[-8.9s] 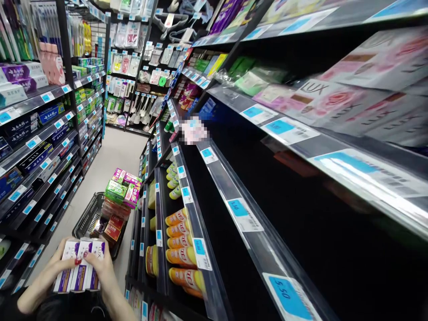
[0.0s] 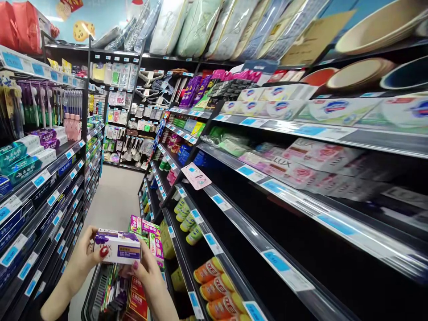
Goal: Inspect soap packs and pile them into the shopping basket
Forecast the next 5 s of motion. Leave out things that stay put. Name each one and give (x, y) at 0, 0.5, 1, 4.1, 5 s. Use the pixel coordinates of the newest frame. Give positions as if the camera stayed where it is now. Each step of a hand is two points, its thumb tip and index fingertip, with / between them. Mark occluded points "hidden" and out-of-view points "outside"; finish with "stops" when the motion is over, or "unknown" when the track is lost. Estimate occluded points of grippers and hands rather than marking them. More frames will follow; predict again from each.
purple and white LUX soap box: (117, 247) (110, 258) (99, 265) (106, 277) (100, 277)
left hand: (106, 246)/(104, 235) (110, 276)/(108, 237) (91, 299)/(104, 240) (108, 299)/(100, 254) (102, 297)/(95, 255)
right hand: (133, 261)/(125, 242) (126, 243)/(111, 241) (97, 277)/(117, 253) unknown

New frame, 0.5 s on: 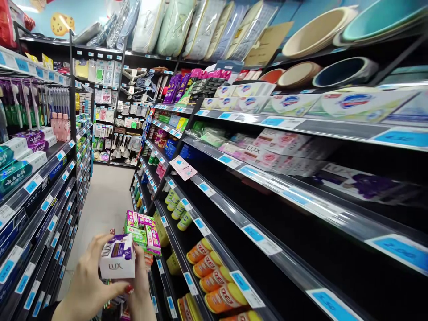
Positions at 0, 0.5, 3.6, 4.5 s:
purple and white LUX soap box: (118, 256) (110, 265) (115, 276) (109, 277)
left hand: (119, 274)/(114, 236) (106, 301)/(110, 239) (120, 297)/(106, 254) (115, 296)/(101, 256)
right hand: (131, 240)/(116, 240) (110, 278)/(125, 250) unknown

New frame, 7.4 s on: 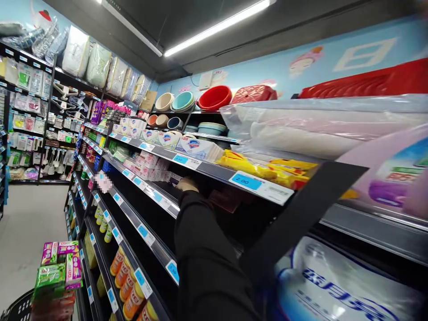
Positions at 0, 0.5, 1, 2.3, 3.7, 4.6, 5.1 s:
purple and white LUX soap box: hidden hidden (71, 289) (64, 297) outside outside outside

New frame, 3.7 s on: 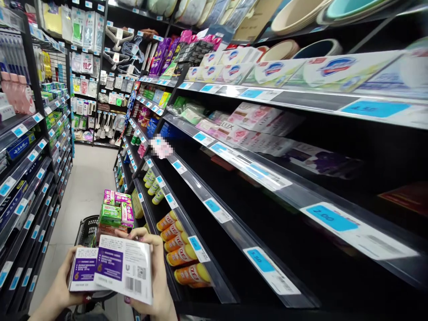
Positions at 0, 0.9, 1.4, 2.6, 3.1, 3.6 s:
purple and white LUX soap box: (86, 269) (73, 278) hidden (82, 263) (71, 262) hidden
purple and white LUX soap box: (124, 267) (98, 272) (95, 273) (148, 254) (133, 250) (94, 273)
left hand: (88, 293)/(83, 249) (89, 304)/(85, 249) (87, 299)/(83, 250) (72, 292)/(73, 242) (61, 290)/(62, 246) (91, 303)/(78, 250)
right hand: (129, 298)/(139, 243) (101, 304)/(107, 245) (99, 311)/(104, 246) (160, 267)/(138, 225) (135, 267)/(133, 239) (96, 290)/(102, 247)

